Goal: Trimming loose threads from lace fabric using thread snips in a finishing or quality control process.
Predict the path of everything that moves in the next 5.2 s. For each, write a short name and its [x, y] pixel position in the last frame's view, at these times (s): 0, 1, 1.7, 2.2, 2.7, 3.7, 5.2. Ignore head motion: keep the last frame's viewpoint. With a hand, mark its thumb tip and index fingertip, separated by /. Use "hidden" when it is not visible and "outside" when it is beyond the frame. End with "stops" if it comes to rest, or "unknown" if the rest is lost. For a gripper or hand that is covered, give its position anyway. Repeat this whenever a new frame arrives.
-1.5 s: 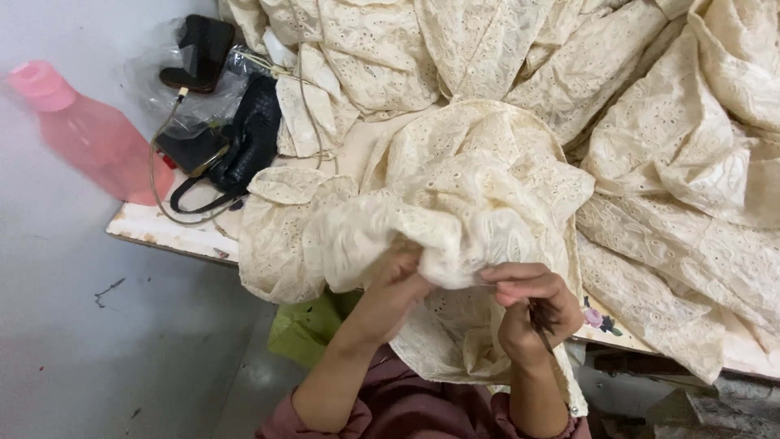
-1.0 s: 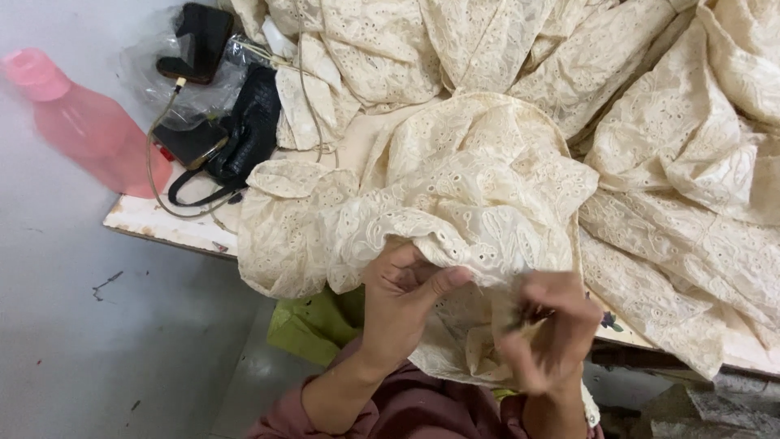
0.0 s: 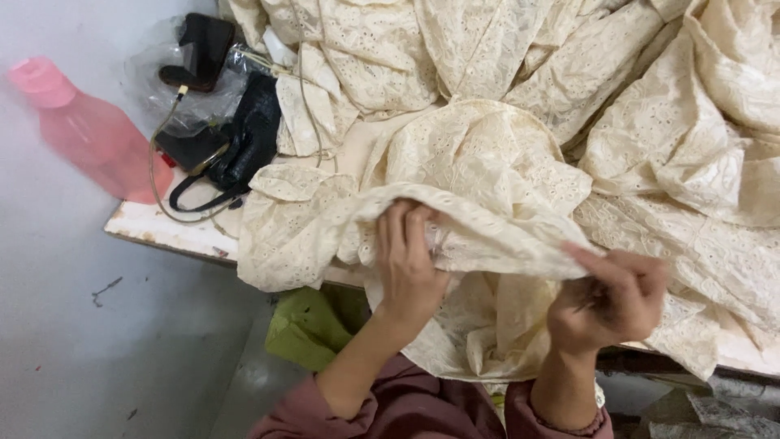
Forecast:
cream eyelet lace shirt: [439, 226] [461, 228] stops
black thread snips: [594, 295] [639, 311] [643, 253] [534, 341] [549, 339] [538, 304] [551, 288]
left hand: [466, 259]/[427, 215] [460, 275]/[469, 281] [491, 286]/[500, 275] [483, 289]/[479, 294] [493, 288]/[490, 294] [489, 283]/[483, 293] [501, 285]/[502, 275]
right hand: [588, 250]/[577, 252] [608, 254]/[617, 278] [605, 234]/[610, 242] [491, 339]/[523, 292] [512, 306]/[509, 307] [520, 304]/[549, 300] [539, 296]/[559, 277]

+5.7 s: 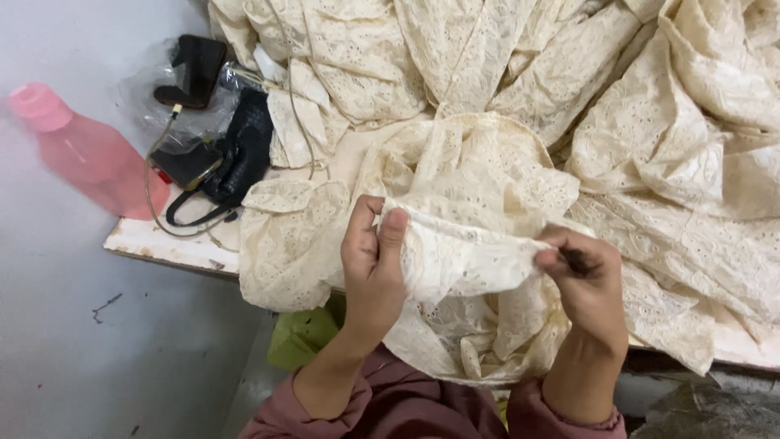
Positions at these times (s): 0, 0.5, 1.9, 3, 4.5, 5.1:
cream eyelet lace shirt: [439, 238] [432, 230] [438, 233] [436, 232] [432, 231] [424, 230]
black thread snips: [576, 260] [553, 261] [599, 283] hidden [526, 288] [559, 282]
left hand: [395, 214]/[398, 227] [466, 257]/[467, 279] [462, 245]/[455, 236] [478, 265]/[459, 248] [481, 263]/[452, 262] [474, 273]/[491, 261]
right hand: [534, 250]/[533, 255] [493, 268]/[502, 251] [561, 291]/[550, 290] [564, 281]/[577, 244] [511, 294]/[522, 273] [530, 274]/[513, 280]

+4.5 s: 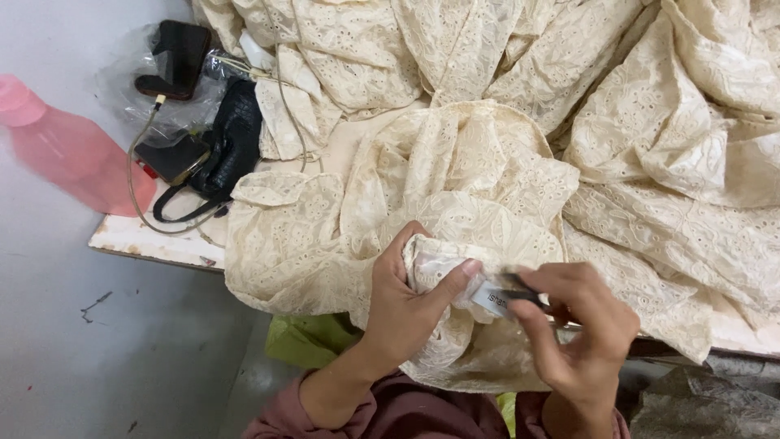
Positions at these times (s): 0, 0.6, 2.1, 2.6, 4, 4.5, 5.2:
black thread snips: [524, 290] [558, 282] [573, 280] [594, 302] [542, 298] [579, 283] [622, 260]
left hand: [477, 265]/[447, 264] [470, 274]/[488, 262] [504, 279]/[507, 271] [506, 302]/[494, 276] [474, 259]/[459, 252] [497, 257]/[500, 267] [517, 279]/[525, 269]
right hand: [509, 297]/[520, 275] [528, 274]/[510, 280] [527, 283]/[516, 275] [548, 289]/[545, 265] [524, 305]/[525, 274] [535, 297]/[533, 276] [557, 262]/[558, 262]

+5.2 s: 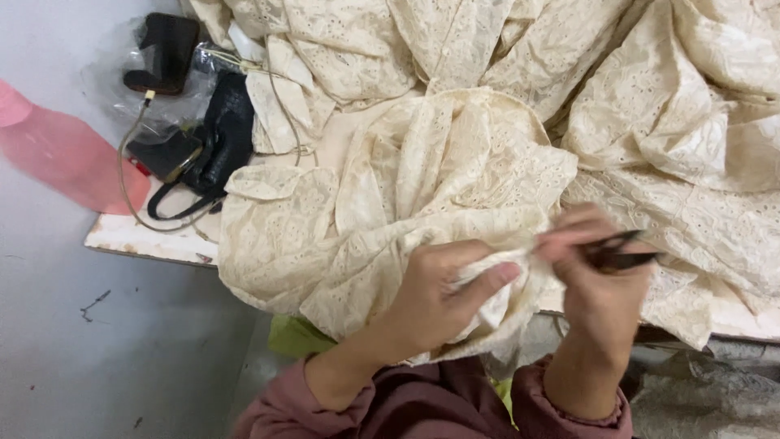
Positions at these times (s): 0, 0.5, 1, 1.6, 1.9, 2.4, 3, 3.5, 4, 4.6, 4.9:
cream eyelet lace shirt: [414, 219] [417, 219] [417, 220] [460, 228] [475, 213] [489, 148] [451, 216] [448, 216] [463, 230] [472, 227] [478, 226]
black thread snips: [615, 252] [588, 287] [620, 277] [667, 209] [484, 279] [674, 179] [512, 251] [484, 287] [627, 253] [571, 251] [571, 265]
left hand: [510, 274]/[519, 263] [516, 279]/[496, 274] [516, 270]/[495, 262] [522, 160]/[558, 139] [513, 103]/[525, 81] [301, 98]/[309, 104] [292, 245]/[315, 231] [353, 256]/[330, 224] [332, 227]/[329, 208] [473, 269]/[465, 218] [370, 249]/[385, 271]
right hand: [551, 255]/[551, 256] [534, 264]/[525, 261] [558, 257]/[557, 261] [591, 175]/[668, 135] [432, 269]/[520, 230] [620, 142]/[651, 129] [469, 228]/[470, 220] [480, 258]/[479, 253] [584, 238]/[579, 247] [524, 238]/[521, 245] [564, 212]/[572, 218]

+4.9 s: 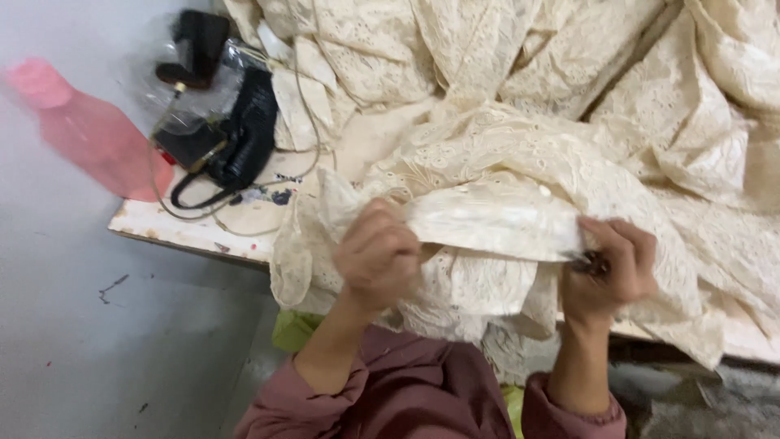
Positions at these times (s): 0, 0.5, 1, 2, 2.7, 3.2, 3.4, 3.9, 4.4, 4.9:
cream eyelet lace shirt: [500, 219] [494, 214] [500, 229] [511, 234] [516, 205] [464, 225] [466, 228] [482, 232] [486, 232] [479, 236]
black thread snips: [590, 263] [655, 212] [685, 224] hidden [680, 203] [669, 227] [678, 239] [636, 242] [742, 243] [704, 255]
left hand: [393, 236]/[408, 258] [325, 178]/[338, 172] [332, 146]/[334, 107] [447, 160]/[440, 181] [346, 127]/[333, 142] [280, 123]/[265, 145] [325, 160]/[298, 154] [370, 185]/[387, 195] [354, 163]/[362, 153] [371, 127]/[331, 119]
right hand: [585, 211]/[593, 217] [616, 218]/[612, 202] [636, 212]/[625, 206] [699, 437]/outside [699, 169]/[666, 180] [614, 221]/[619, 207] [644, 199]/[649, 204] [654, 205]/[637, 210] [678, 241]/[687, 229] [657, 244]/[675, 278]

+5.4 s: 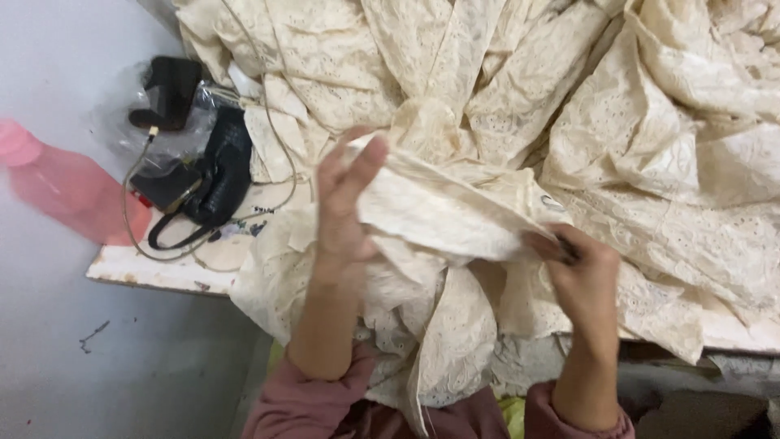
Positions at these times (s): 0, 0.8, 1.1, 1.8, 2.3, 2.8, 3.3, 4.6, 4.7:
cream eyelet lace shirt: [420, 250] [400, 249] [400, 251] [400, 253] [404, 249] [404, 249] [399, 250] [403, 271] [409, 269]
black thread snips: [564, 249] [593, 257] [541, 264] [543, 281] [544, 320] [512, 287] [530, 282] [557, 264] [528, 274]
left hand: [393, 133]/[385, 137] [477, 260]/[478, 247] [465, 252]/[464, 258] [475, 277]/[475, 268] [454, 280]/[463, 298] [467, 281]/[472, 299] [453, 275]/[463, 260] [366, 238]/[361, 241] [368, 240]/[363, 242]
right hand: [528, 244]/[531, 233] [548, 241]/[539, 255] [539, 266]/[560, 245] [544, 285]/[545, 271] [500, 302]/[519, 275] [500, 294]/[525, 273] [507, 277]/[529, 247] [539, 247]/[517, 252] [502, 256]/[501, 255]

